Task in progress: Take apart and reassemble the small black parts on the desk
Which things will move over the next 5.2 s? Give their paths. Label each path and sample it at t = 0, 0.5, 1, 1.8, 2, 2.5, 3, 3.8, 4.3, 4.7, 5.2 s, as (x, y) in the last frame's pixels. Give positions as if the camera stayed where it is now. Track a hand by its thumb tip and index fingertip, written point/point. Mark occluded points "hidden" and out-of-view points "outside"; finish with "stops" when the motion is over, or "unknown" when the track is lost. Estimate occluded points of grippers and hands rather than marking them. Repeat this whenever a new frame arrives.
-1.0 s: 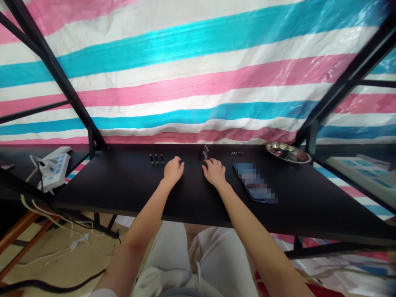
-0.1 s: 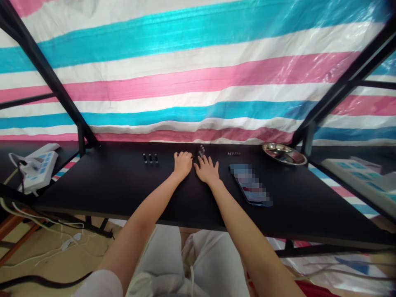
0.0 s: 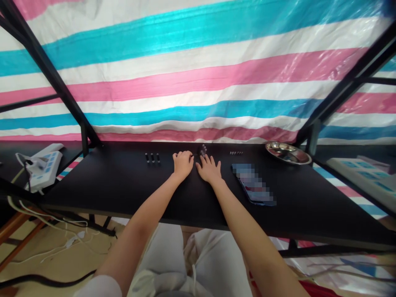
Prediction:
black cap with thin wand: hidden (178, 161) (180, 159) (181, 158) (181, 159) (187, 162) (188, 162) (164, 159) (162, 156) stops
left hand: (192, 158)/(192, 157) (182, 161)/(181, 160) (180, 160)/(179, 160) (184, 158)/(181, 157) (186, 160)/(182, 158) (190, 164)/(187, 162) (191, 165)/(190, 163) (167, 161)/(166, 160) (163, 160)/(162, 159) stops
right hand: (197, 162)/(201, 156) (196, 166)/(197, 159) (203, 160)/(201, 158) (201, 158)/(202, 159) (199, 159)/(201, 159) (196, 162)/(197, 161) (194, 163)/(195, 161) (192, 168)/(191, 163) (192, 168)/(190, 165) stops

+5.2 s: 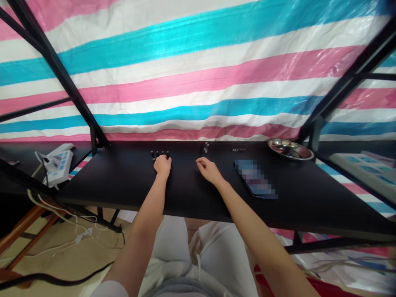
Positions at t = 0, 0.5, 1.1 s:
left hand: (169, 158)/(167, 158) (172, 159)/(170, 162) (197, 159)/(199, 147)
right hand: (198, 164)/(196, 163) (203, 163)/(200, 162) (208, 163)/(206, 158)

